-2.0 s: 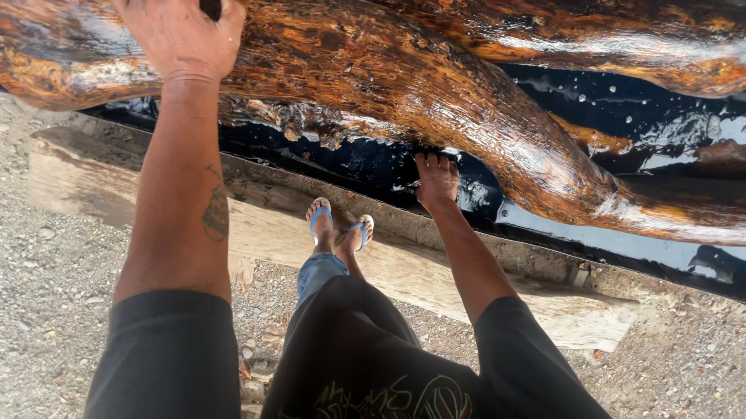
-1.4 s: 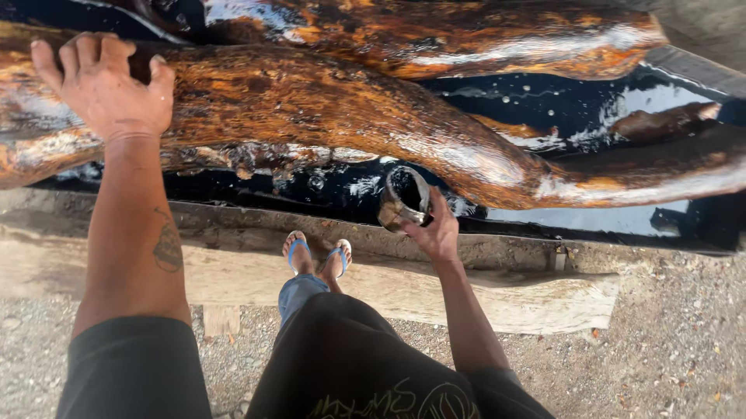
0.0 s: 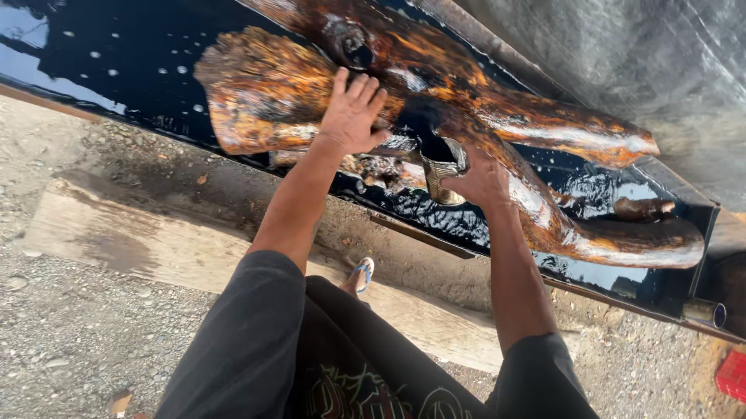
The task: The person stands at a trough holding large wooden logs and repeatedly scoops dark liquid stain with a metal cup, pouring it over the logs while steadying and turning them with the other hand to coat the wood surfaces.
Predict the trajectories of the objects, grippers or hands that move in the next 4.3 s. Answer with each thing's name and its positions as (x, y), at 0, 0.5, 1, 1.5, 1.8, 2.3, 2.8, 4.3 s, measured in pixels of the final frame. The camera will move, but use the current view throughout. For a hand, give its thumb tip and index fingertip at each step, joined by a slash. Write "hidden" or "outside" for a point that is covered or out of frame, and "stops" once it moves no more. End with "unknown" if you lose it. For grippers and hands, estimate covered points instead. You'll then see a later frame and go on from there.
dented metal can: (444, 170) (380, 128) (349, 102) (399, 137) (415, 154) (311, 151) (101, 65) outside
left hand: (389, 132)/(381, 88) (312, 136)/(326, 69) (299, 99)/(274, 27) (264, 97)/(209, 80) (243, 102)/(223, 104) (302, 201)/(271, 157) (148, 105)/(60, 62) outside
right hand: (443, 184)/(465, 142) (382, 144)/(385, 92) (350, 123)/(352, 66) (387, 156)/(389, 101) (412, 173)/(429, 126) (302, 176)/(342, 141) (213, 126)/(224, 89) (362, 109)/(384, 118)

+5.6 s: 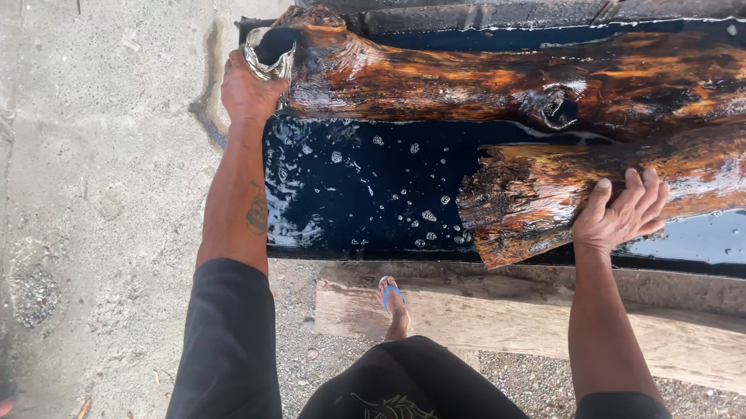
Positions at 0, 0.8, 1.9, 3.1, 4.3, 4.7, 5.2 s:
dented metal can: (270, 56) (345, 63) (578, 81) (400, 169) (372, 188) (388, 173) (516, 95)
left hand: (286, 82)/(244, 54) (348, 93)/(321, 53) (551, 109)/(566, 53) (400, 189)/(391, 153) (372, 206)/(360, 176) (389, 192)/(375, 162) (506, 120)/(508, 74)
right hand: (605, 180)/(629, 171) (590, 181)/(617, 172) (583, 183)/(610, 175) (590, 187)/(617, 176) (583, 186)/(609, 176) (583, 186)/(607, 176) (576, 184)/(603, 174)

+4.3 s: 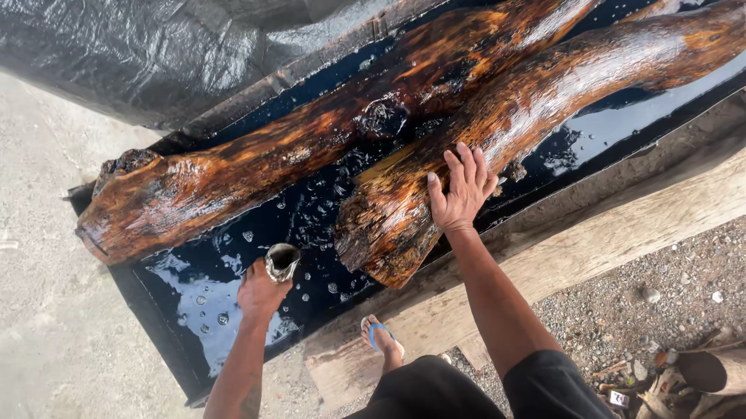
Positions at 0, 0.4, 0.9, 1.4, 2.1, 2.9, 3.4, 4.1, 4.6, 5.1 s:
dented metal can: (281, 263) (288, 241) (343, 127) (449, 49) (280, 256) (283, 216) (303, 164) (179, 212) (123, 251) (239, 297)
left hand: (290, 278)/(264, 259) (298, 258)/(271, 239) (348, 150)/(326, 115) (448, 78)/(433, 22) (289, 271)/(266, 247) (299, 225)/(266, 212) (317, 174)/(283, 154) (196, 209)/(138, 201) (150, 249)/(71, 238) (251, 311)/(218, 293)

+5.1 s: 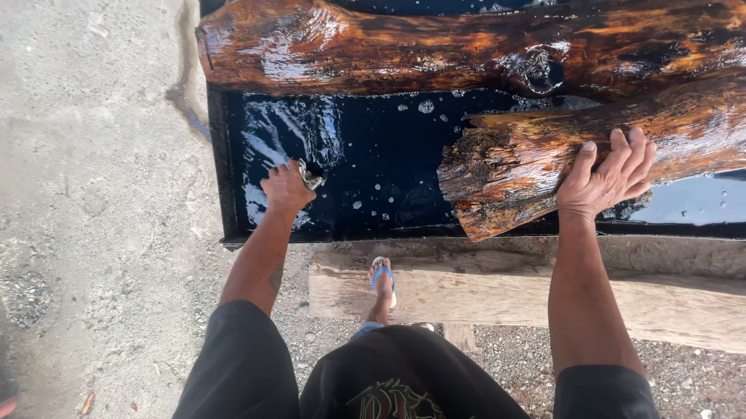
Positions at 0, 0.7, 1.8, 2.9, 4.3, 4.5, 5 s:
dented metal can: (308, 177) (363, 186) (452, 150) (430, 177) (635, 122) (611, 97) (350, 163)
left hand: (312, 195)/(291, 163) (368, 206)/(352, 164) (443, 182)/(439, 107) (412, 208)/(423, 140) (613, 155)/(633, 79) (586, 135)/(607, 58) (361, 186)/(332, 150)
right hand: (591, 137)/(615, 126) (588, 138)/(622, 117) outside outside outside/(616, 414) (632, 416)/(611, 411) outside

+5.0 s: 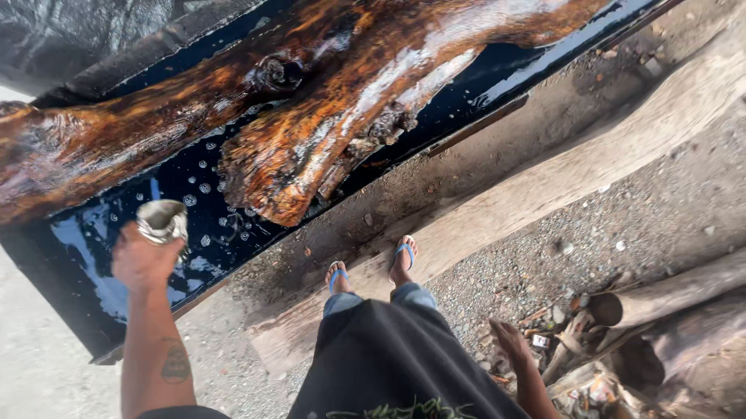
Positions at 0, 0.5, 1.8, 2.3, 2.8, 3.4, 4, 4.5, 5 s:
dented metal can: (162, 223) (223, 241) (235, 186) (288, 136) (325, 128) (346, 107) (421, 52) (449, 103) (477, 89)
left hand: (185, 237)/(137, 222) (236, 251)/(205, 223) (246, 212)/(200, 167) (304, 163)/(255, 129) (341, 143)/(294, 121) (325, 150)/(301, 108) (339, 148)/(296, 101) (366, 118)/(328, 71) (379, 122)/(326, 69)
right hand: (485, 311)/(487, 317) (418, 288)/(431, 274) (285, 185)/(293, 144) (298, 191)/(319, 130) (315, 155)/(352, 112) (348, 96)/(361, 106) (451, 56)/(433, 42) (460, 102)/(464, 83) (490, 107)/(477, 71)

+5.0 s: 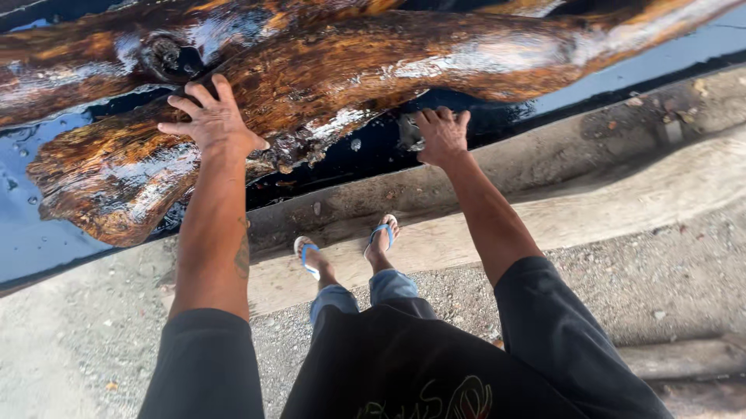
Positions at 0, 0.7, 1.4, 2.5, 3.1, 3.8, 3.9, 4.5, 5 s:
dented metal can: (411, 132) (394, 136) (407, 91) (441, 74) (488, 85) (413, 129) (418, 130) (406, 127) (368, 109)
left hand: (272, 146)/(212, 70) (272, 147)/(210, 66) (261, 129)/(223, 58) (250, 120)/(230, 50) (277, 138)/(227, 63) (271, 149)/(213, 77) (270, 152)/(211, 79) (268, 153)/(209, 79) (277, 136)/(225, 58)
right hand: (421, 155)/(416, 110) (400, 159)/(394, 113) (406, 99)/(428, 53) (422, 78)/(442, 44) (515, 85)/(501, 65) (427, 150)/(417, 113) (429, 143)/(415, 111) (412, 145)/(402, 110) (373, 135)/(384, 83)

